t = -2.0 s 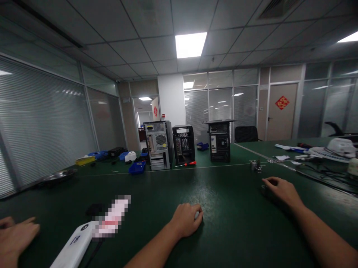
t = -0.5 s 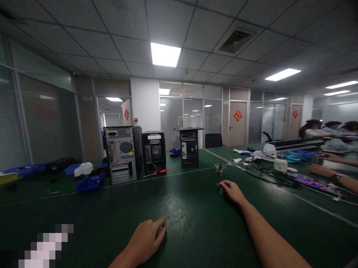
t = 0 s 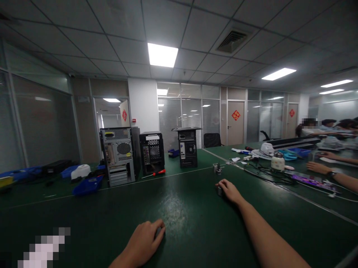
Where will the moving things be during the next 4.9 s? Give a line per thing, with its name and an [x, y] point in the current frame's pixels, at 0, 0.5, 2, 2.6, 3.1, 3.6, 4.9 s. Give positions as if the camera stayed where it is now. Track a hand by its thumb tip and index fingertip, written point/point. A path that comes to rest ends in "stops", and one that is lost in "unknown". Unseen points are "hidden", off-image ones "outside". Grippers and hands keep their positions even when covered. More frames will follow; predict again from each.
small metal fitting: [220, 191] [219, 191] [167, 222] [169, 226] hidden hidden [222, 188]
right hand: [219, 182]/[218, 185] [217, 186]/[220, 188] [171, 232]/[160, 217] [165, 234]/[164, 223] [192, 194]/[191, 196] [219, 181]/[217, 183] [220, 185]/[220, 185]

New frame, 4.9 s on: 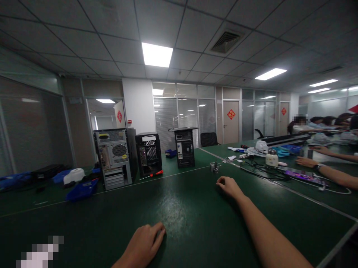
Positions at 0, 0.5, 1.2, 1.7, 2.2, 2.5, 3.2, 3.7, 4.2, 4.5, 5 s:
small metal fitting: [219, 187] [220, 187] [219, 188] [219, 188] [217, 188] [215, 188] [217, 189] [214, 191] [190, 202] [166, 228] [168, 217]
right hand: [218, 184]/[217, 184] [219, 178]/[218, 178] [218, 183]/[217, 183] [218, 183]/[218, 182] [217, 183]/[216, 182] [214, 184]/[215, 184] [216, 184]/[216, 185] [212, 188]/[213, 187] [188, 203]/[188, 201] [164, 236]/[162, 228] [170, 223]/[163, 213]

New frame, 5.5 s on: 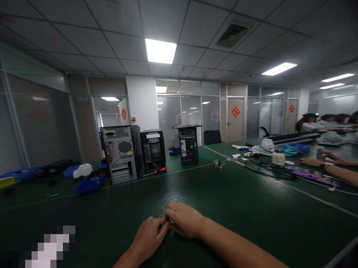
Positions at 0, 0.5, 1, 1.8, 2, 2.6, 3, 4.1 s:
small metal fitting: [171, 222] hidden hidden [216, 186] [216, 187] [216, 186] [218, 187] [206, 186]
right hand: [170, 228]/[167, 220] [198, 190]/[197, 191] [214, 179]/[212, 181] [217, 180]/[214, 178] [217, 180]/[214, 178] [216, 182]/[214, 180] [216, 183]/[217, 183] [207, 190]/[203, 183]

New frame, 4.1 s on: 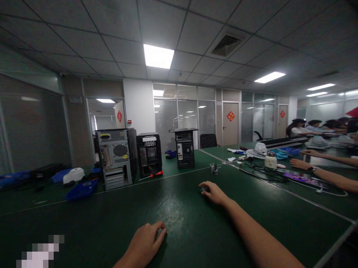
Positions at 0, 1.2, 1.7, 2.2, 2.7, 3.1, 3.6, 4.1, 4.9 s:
small metal fitting: [202, 191] [163, 224] [169, 228] [197, 201] [214, 185] [214, 188] [213, 189] stops
left hand: [165, 230]/[165, 234] [162, 225]/[163, 239] [165, 228]/[164, 243] [166, 228]/[162, 246] stops
right hand: [203, 194]/[199, 188] [169, 238]/[159, 222] [165, 237]/[164, 229] [198, 189]/[198, 192] [214, 177]/[211, 179] [214, 179]/[212, 178] [212, 185]/[211, 185] [212, 184]/[212, 186] [211, 187]/[212, 188]

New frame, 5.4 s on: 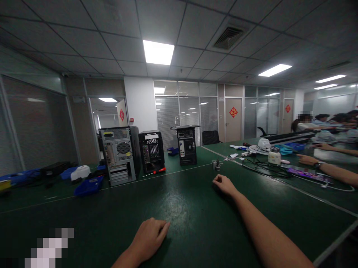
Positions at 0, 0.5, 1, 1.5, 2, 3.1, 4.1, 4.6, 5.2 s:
small metal fitting: [216, 185] [202, 190] [169, 219] hidden hidden hidden [218, 183] stops
left hand: [169, 222]/[164, 239] [168, 223]/[164, 233] [165, 220]/[164, 229] [163, 226]/[165, 226] [164, 223]/[165, 229] [165, 229]/[164, 229] [167, 227]/[167, 228] stops
right hand: [214, 181]/[215, 183] [201, 191]/[196, 186] [170, 229]/[159, 211] [178, 212]/[169, 200] [164, 227]/[164, 227] [216, 179]/[216, 182] [217, 180]/[218, 180] stops

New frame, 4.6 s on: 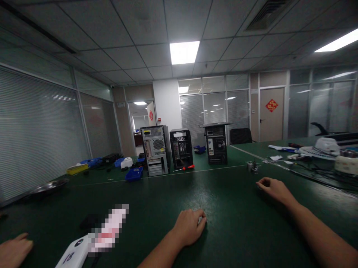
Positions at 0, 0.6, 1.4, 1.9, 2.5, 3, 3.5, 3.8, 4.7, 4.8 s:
small metal fitting: [260, 186] [259, 187] [260, 188] [258, 189] [220, 201] [208, 212] [209, 214] [210, 215] [242, 196] [245, 195]
small bluish-silver metal part: [200, 220] [200, 220] [200, 220] [200, 220] [199, 214] [202, 210] [198, 211] hidden hidden hidden
left hand: [206, 219]/[205, 221] [206, 219]/[205, 220] [206, 219]/[205, 221] [207, 219]/[205, 221] [204, 212]/[203, 215] [203, 212]/[204, 212] [202, 213]/[202, 211] [204, 214]/[203, 216] [204, 211]/[203, 221] [204, 211]/[203, 221]
right hand: [258, 184]/[259, 185] [258, 183]/[258, 184] [259, 185]/[259, 186] [257, 188]/[257, 185] [224, 204]/[214, 197] [211, 221]/[203, 209] [223, 202]/[214, 192] [212, 219]/[208, 210] [250, 183]/[249, 185] [253, 182]/[252, 185]

